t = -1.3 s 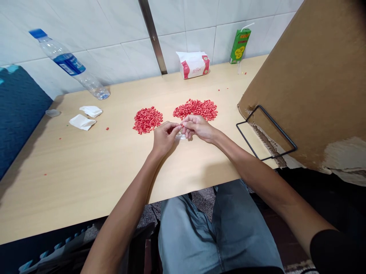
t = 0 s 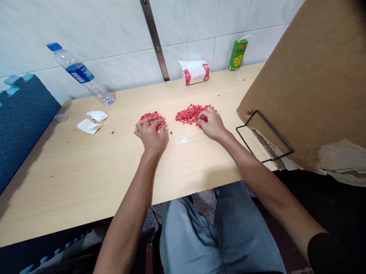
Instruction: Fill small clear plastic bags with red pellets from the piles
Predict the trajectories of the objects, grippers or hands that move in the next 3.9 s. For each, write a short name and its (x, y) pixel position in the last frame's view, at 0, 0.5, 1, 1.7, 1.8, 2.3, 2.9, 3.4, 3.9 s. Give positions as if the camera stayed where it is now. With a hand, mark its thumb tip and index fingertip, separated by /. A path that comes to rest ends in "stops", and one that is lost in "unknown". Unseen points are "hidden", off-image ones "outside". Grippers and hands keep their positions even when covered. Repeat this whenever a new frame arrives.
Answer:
left hand: (164, 126)/(164, 122) (170, 130)/(169, 129) (173, 128)/(170, 122) (169, 125)/(172, 128) (168, 126)/(170, 126) (168, 128)/(169, 129) (178, 132)/(179, 133) (178, 130)/(181, 129) (182, 141)/(181, 141)
right hand: (200, 120)/(199, 120) (195, 125)/(194, 123) (191, 123)/(191, 124) (192, 122)/(191, 124) (192, 122)/(192, 123) (193, 121)/(192, 122) (195, 118)/(194, 118) (192, 117)/(192, 118) (192, 121)/(190, 121)

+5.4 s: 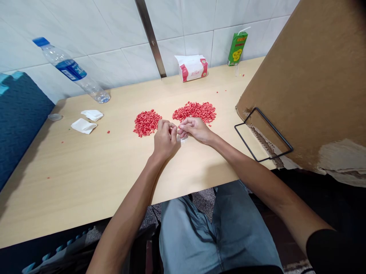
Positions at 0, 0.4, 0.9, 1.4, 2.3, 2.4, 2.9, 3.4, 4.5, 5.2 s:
left hand: (175, 128)/(175, 130) (177, 128)/(177, 130) (179, 129)/(180, 128) (182, 130)/(180, 128) (182, 132)/(179, 132) (182, 132)/(179, 133) (181, 132)/(180, 132) (181, 132)/(180, 132) (168, 128)/(169, 127) (178, 131)/(179, 129)
right hand: (178, 127)/(180, 127) (177, 126)/(180, 128) (179, 125)/(180, 127) (179, 126)/(180, 128) (179, 129)/(180, 130) (179, 129)/(180, 130) (179, 129)/(181, 130) (178, 128)/(180, 130) (186, 120)/(188, 126) (182, 129)/(179, 130)

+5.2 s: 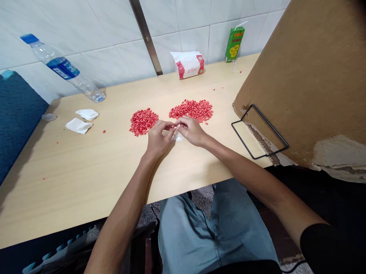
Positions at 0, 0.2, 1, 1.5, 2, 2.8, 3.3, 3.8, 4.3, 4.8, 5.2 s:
left hand: (174, 129)/(175, 127) (174, 129)/(174, 125) (175, 129)/(173, 129) (180, 140)/(179, 140) (176, 132)/(175, 136) (174, 128)/(173, 133) (175, 128)/(173, 134) (177, 128)/(173, 133) (177, 129)/(174, 133) (177, 129)/(176, 131) (176, 128)/(176, 131)
right hand: (178, 128)/(175, 128) (178, 127)/(175, 129) (173, 128)/(175, 131) (180, 118)/(182, 122) (179, 119)/(183, 124) (177, 127)/(182, 131) stops

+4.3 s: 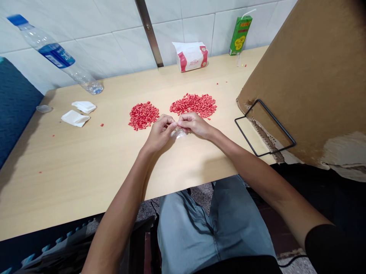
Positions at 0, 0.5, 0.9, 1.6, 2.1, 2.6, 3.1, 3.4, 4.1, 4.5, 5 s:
left hand: (179, 123)/(175, 128) (178, 123)/(177, 125) (178, 123)/(177, 125) (178, 125)/(177, 126) (180, 127)/(177, 128) (179, 128)/(176, 128) (179, 127)/(178, 125) (178, 124)/(176, 123) (169, 128)/(171, 127) (169, 128)/(170, 129) (168, 120)/(168, 125)
right hand: (177, 124)/(183, 128) (178, 122)/(183, 127) (178, 122)/(182, 127) (178, 123)/(181, 128) (178, 125)/(182, 129) (178, 125)/(183, 130) (177, 123)/(183, 128) (176, 120)/(184, 129) (179, 122)/(178, 122) (180, 121)/(179, 122) (180, 117)/(180, 118)

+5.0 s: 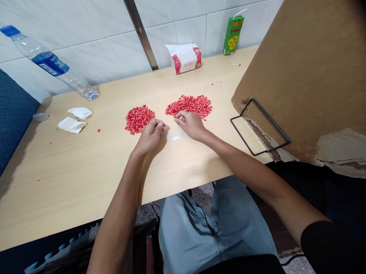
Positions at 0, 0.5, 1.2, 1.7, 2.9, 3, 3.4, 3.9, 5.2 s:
left hand: (164, 123)/(164, 128) (172, 136)/(171, 134) (175, 138)/(174, 137) (173, 132)/(171, 135) (164, 118)/(164, 127) (166, 119)/(166, 127) (167, 119)/(166, 126) (170, 125)/(170, 124) (170, 124)/(170, 125)
right hand: (176, 119)/(176, 121) (178, 117)/(177, 119) (178, 117)/(177, 119) (177, 116)/(177, 118) (170, 128)/(169, 128) (168, 130)/(168, 131) (169, 127)/(171, 130) (171, 127)/(174, 129) (170, 127)/(174, 127)

